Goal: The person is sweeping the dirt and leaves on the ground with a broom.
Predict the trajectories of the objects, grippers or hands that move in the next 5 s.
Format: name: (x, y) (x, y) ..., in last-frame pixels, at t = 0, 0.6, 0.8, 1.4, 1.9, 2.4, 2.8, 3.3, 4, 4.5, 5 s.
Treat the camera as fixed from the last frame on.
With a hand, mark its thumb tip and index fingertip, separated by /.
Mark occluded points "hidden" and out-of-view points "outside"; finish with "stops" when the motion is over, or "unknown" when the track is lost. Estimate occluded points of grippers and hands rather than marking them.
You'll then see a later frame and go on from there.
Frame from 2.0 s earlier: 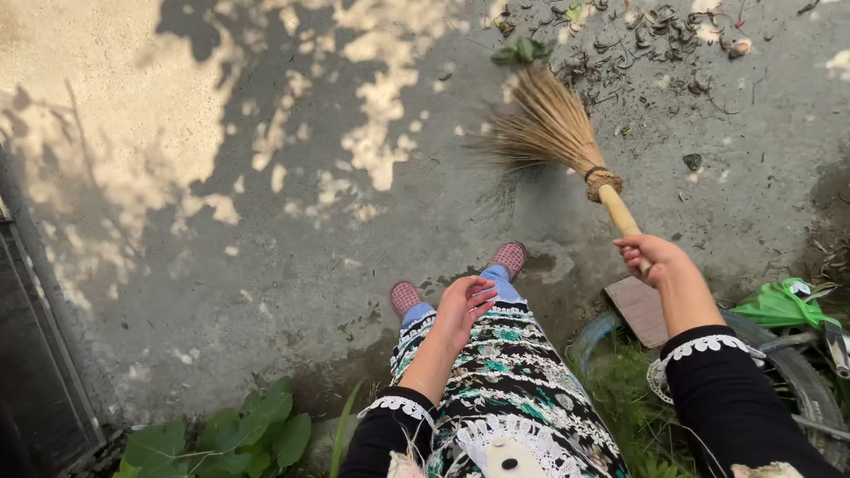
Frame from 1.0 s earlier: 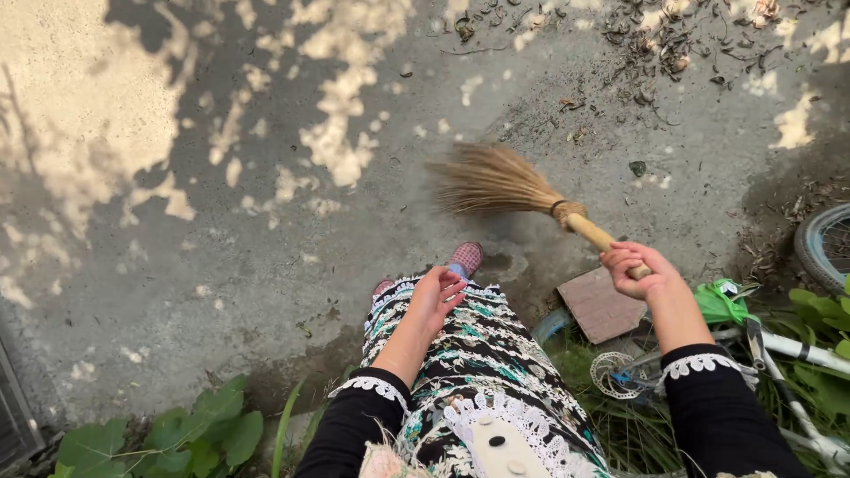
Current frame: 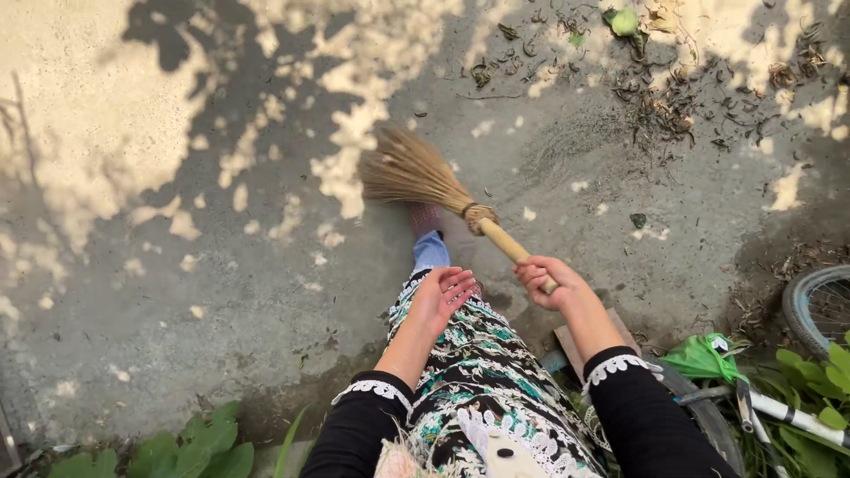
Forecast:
straw hand broom: (458, 202) (484, 54) (357, 101) outside outside outside outside outside outside outside outside
left hand: (446, 267)/(457, 269) (389, 163)/(401, 165) (385, 162)/(401, 175) (462, 61)/(475, 66) (458, 48)/(469, 53) outside outside outside outside outside outside
right hand: (522, 259)/(520, 265) (465, 180)/(477, 181) (418, 193)/(430, 192) (646, 42)/(650, 49) (511, 18)/(517, 13) outside outside outside outside outside outside

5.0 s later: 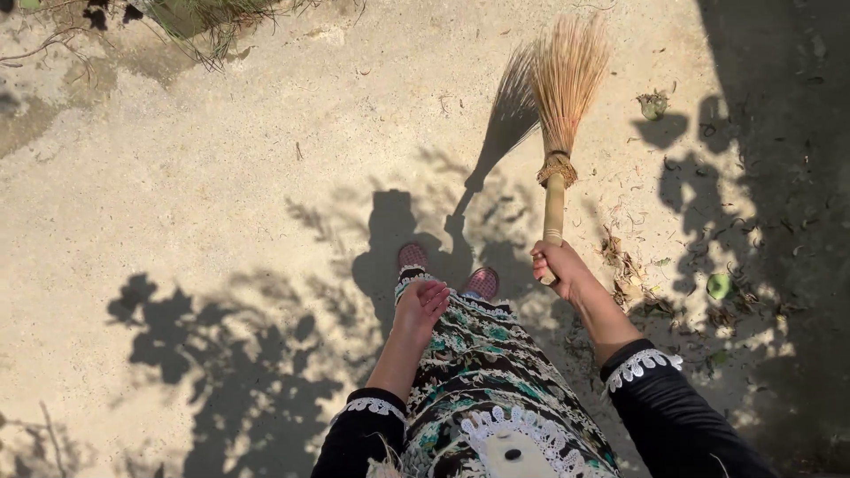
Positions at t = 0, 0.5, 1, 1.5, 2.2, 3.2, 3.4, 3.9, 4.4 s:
straw hand broom: (558, 151) (292, 209) (531, 67) (286, 73) outside outside outside outside outside
left hand: (422, 281)/(434, 284) (334, 226)/(357, 234) (324, 87)/(341, 89) (303, 61)/(323, 59) outside outside outside outside outside
right hand: (533, 250)/(540, 247) (352, 247)/(357, 247) (524, 126)/(534, 129) (351, 133)/(358, 133) (609, 18)/(620, 21) outside outside outside outside

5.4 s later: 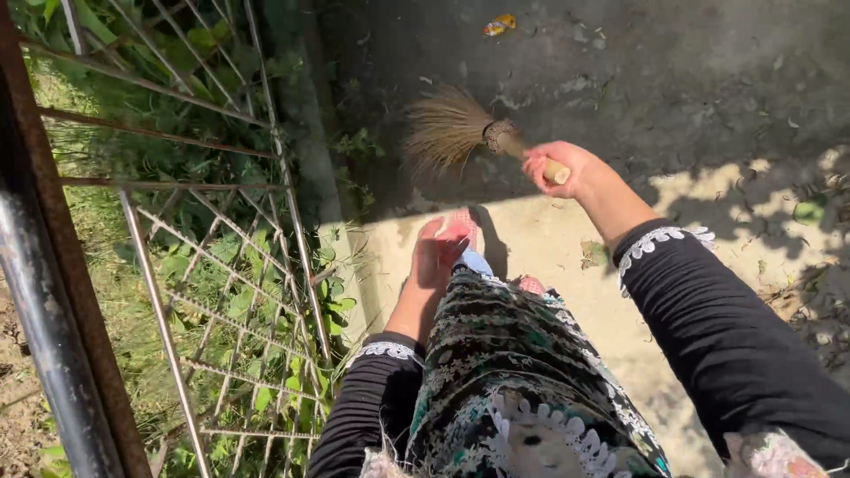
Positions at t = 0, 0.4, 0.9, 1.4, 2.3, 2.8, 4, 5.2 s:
straw hand broom: (489, 133) (597, 143) (608, 395) (554, 200) (626, 275) (713, 237) outside outside
left hand: (442, 229)/(451, 224) (463, 188)/(469, 192) (510, 214)/(512, 218) (485, 245)/(484, 260) (576, 165)/(573, 179) (697, 188)/(689, 199) outside outside
right hand: (525, 163)/(530, 168) (572, 260)/(583, 252) (588, 375)/(592, 382) (491, 278)/(489, 273) (557, 270)/(557, 275) (626, 315)/(622, 311) (831, 361)/(823, 358) outside

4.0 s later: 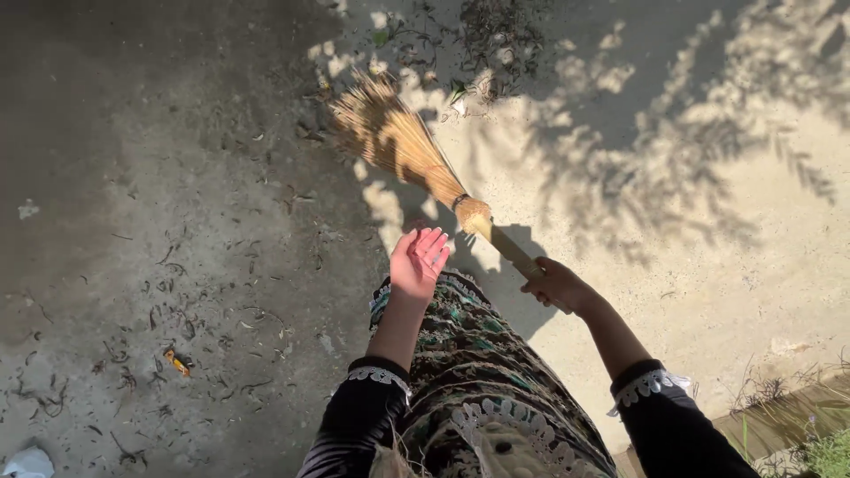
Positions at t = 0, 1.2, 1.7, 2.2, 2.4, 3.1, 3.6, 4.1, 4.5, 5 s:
straw hand broom: (453, 197) (428, 91) outside (449, 27) outside outside outside outside outside outside
left hand: (411, 233)/(427, 231) (404, 97)/(415, 101) (450, 6)/(461, 12) outside/(489, 5) outside outside outside outside outside outside
right hand: (525, 290)/(524, 272) (508, 167)/(511, 150) (610, 33)/(612, 34) (524, 94)/(520, 90) (615, 42)/(608, 31) (539, 32)/(548, 31) outside outside outside outside

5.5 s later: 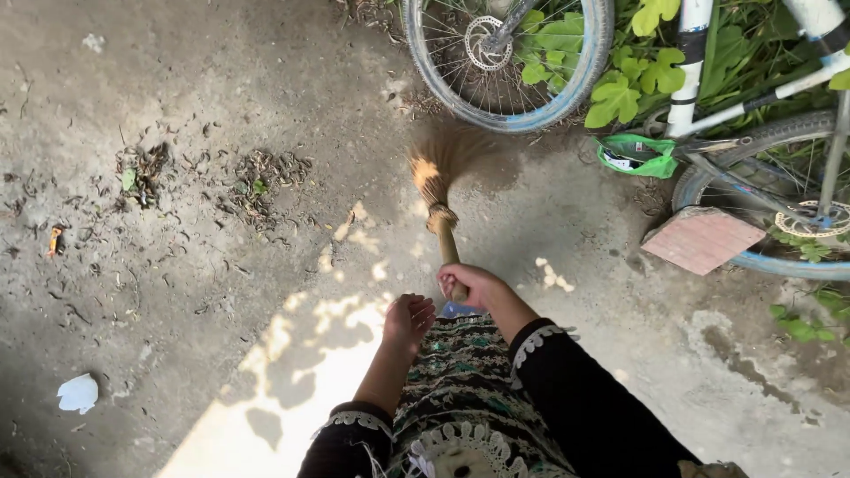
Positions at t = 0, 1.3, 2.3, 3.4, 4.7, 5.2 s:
straw hand broom: (438, 206) (282, 65) outside outside outside outside
left hand: (410, 297)/(421, 299) (340, 126)/(345, 139) (315, 58)/(326, 57) outside outside outside
right hand: (438, 274)/(445, 274) (331, 157)/(335, 156) outside outside outside outside

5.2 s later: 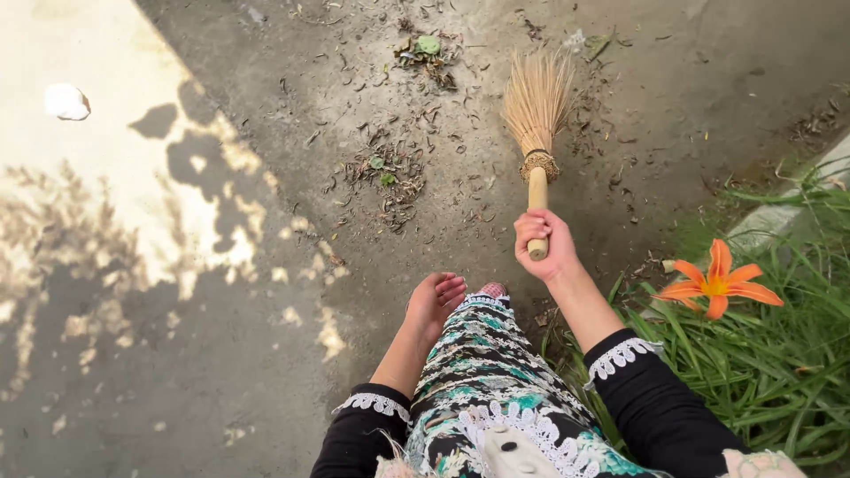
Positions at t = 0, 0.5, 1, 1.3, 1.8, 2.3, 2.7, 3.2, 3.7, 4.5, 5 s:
straw hand broom: (538, 153) (300, 288) (404, 276) (455, 220) (296, 342) (444, 200) (344, 240) (280, 316) (393, 173) (346, 162) (375, 15)
left hand: (440, 273)/(451, 275) (363, 313)/(391, 315) (367, 347)/(380, 340) (354, 338)/(365, 331) (361, 348)/(375, 344) (352, 349)/(363, 343) (347, 339)/(358, 334) (328, 340)/(340, 339) (288, 351)/(297, 344) (302, 238)/(312, 235) (300, 182)/(309, 179)
right hand: (534, 208)/(545, 222) (371, 344)/(377, 340) (460, 289)/(460, 299) (464, 269)/(476, 269) (370, 358)/(379, 356) (459, 247)/(467, 246) (405, 313)/(410, 299) (341, 333)/(343, 336) (387, 228)/(397, 228) (404, 183)/(407, 186) (382, 90)/(393, 86)

